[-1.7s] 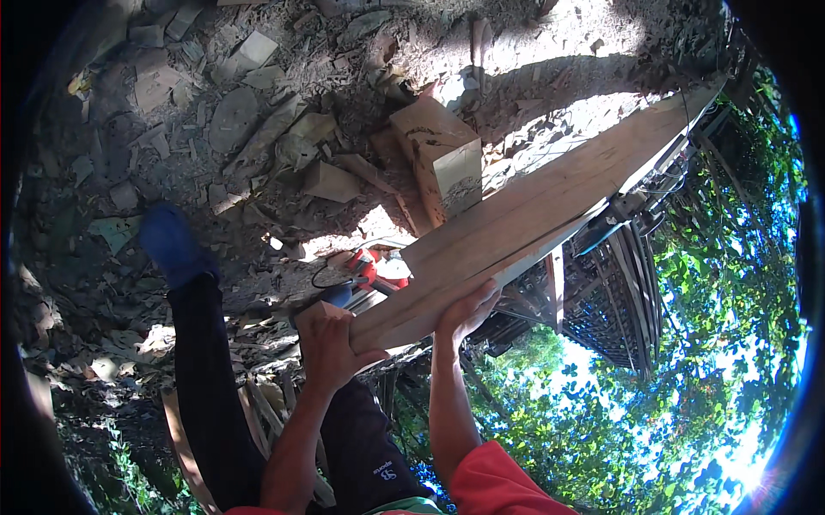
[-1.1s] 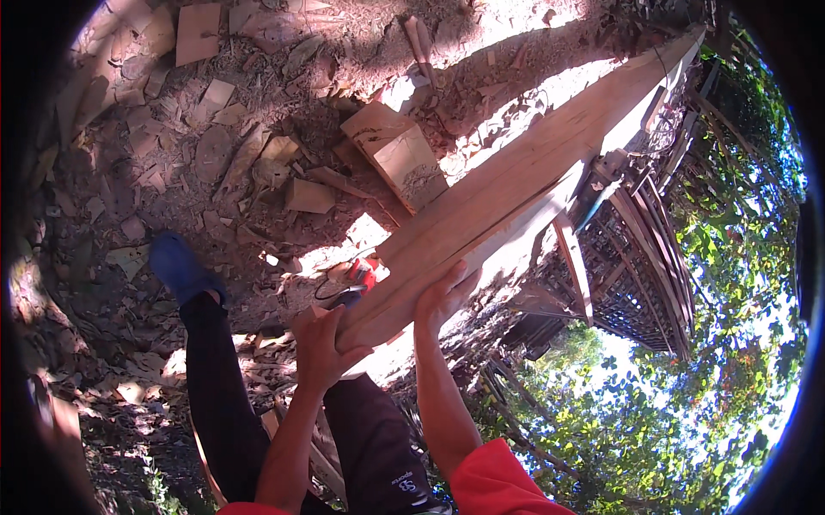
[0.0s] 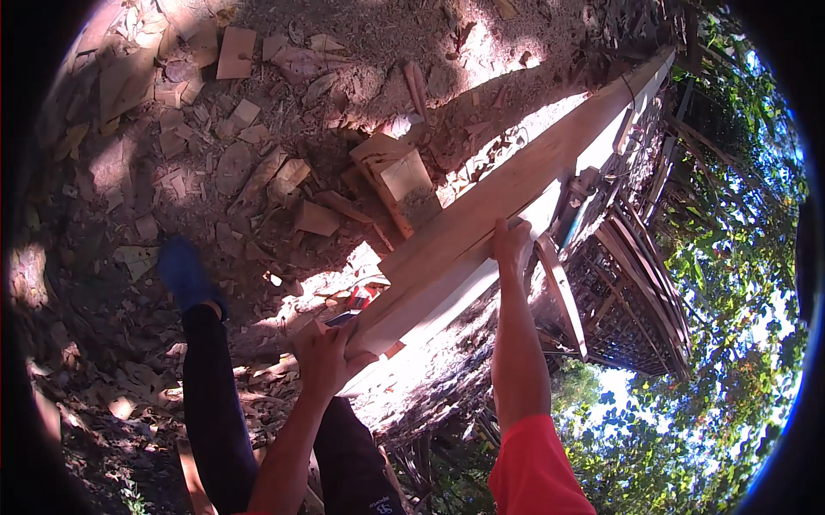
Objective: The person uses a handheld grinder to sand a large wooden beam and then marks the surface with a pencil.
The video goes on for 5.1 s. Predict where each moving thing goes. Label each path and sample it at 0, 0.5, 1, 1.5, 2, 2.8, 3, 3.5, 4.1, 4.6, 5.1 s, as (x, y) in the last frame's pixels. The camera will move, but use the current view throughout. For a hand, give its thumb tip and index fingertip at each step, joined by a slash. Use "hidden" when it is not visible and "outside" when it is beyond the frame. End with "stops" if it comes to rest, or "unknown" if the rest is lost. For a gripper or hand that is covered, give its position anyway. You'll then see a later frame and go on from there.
long tapered wooden plank: (509, 191) (508, 192) (506, 186) (479, 197) (467, 204) (431, 225) (434, 223) (434, 223) (443, 227) (465, 186) (458, 149)
left hand: (371, 359)/(353, 321) (372, 359)/(351, 326) (364, 353)/(341, 323) (345, 348)/(320, 323) (340, 343)/(319, 320) (361, 313)/(356, 288) (361, 315)/(355, 291) (363, 318)/(358, 291) (428, 221)/(400, 215) (468, 208)/(429, 184) (434, 195)/(405, 185)
right hand: (501, 219)/(513, 229) (502, 217)/(513, 225) (487, 218)/(503, 227) (444, 237)/(475, 240) (412, 285)/(439, 271) (417, 283)/(440, 266) (416, 284)/(438, 267) (416, 284)/(439, 267) (411, 286)/(440, 273) (460, 292)/(478, 284) (459, 254)/(455, 254)

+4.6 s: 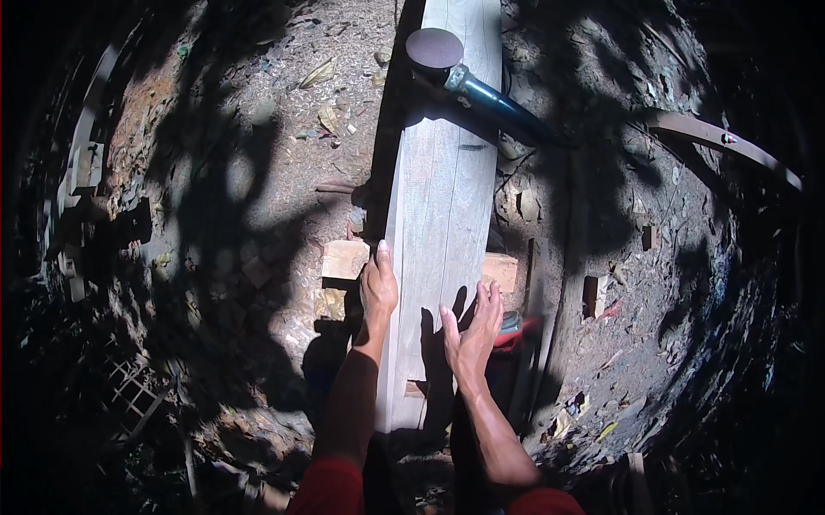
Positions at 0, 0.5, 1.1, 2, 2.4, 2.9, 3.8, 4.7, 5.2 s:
long tapered wooden plank: (394, 219) (383, 196) (398, 207) (383, 252) (381, 254) (388, 313) (384, 318) (382, 301) (345, 256)
black pencil: hidden hidden hidden hidden (468, 396) (425, 379) (422, 378) (511, 425) (555, 435)
left hand: (381, 243)/(374, 245) (372, 253)/(377, 255) (385, 254)/(387, 249) (385, 249)/(388, 242) (382, 245)/(385, 238) (390, 229)/(400, 242) (393, 235)/(390, 230) (388, 235)/(381, 233) (355, 224)/(327, 226)
right hand: (441, 310)/(476, 284) (452, 268)/(477, 262) (459, 264)/(481, 259) unknown

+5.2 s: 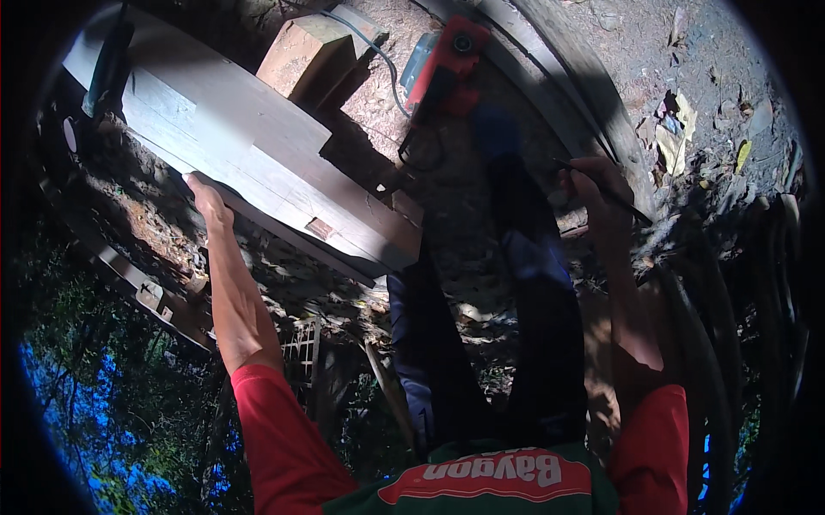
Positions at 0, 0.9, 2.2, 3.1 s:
long tapered wooden plank: (213, 188) (282, 86) stops
black pencil: (603, 192) (738, 287) hidden hidden
left hand: (185, 176)/(201, 181) (283, 181)/(256, 208) unknown
right hand: (578, 173)/(573, 164) (711, 280)/(712, 263) unknown

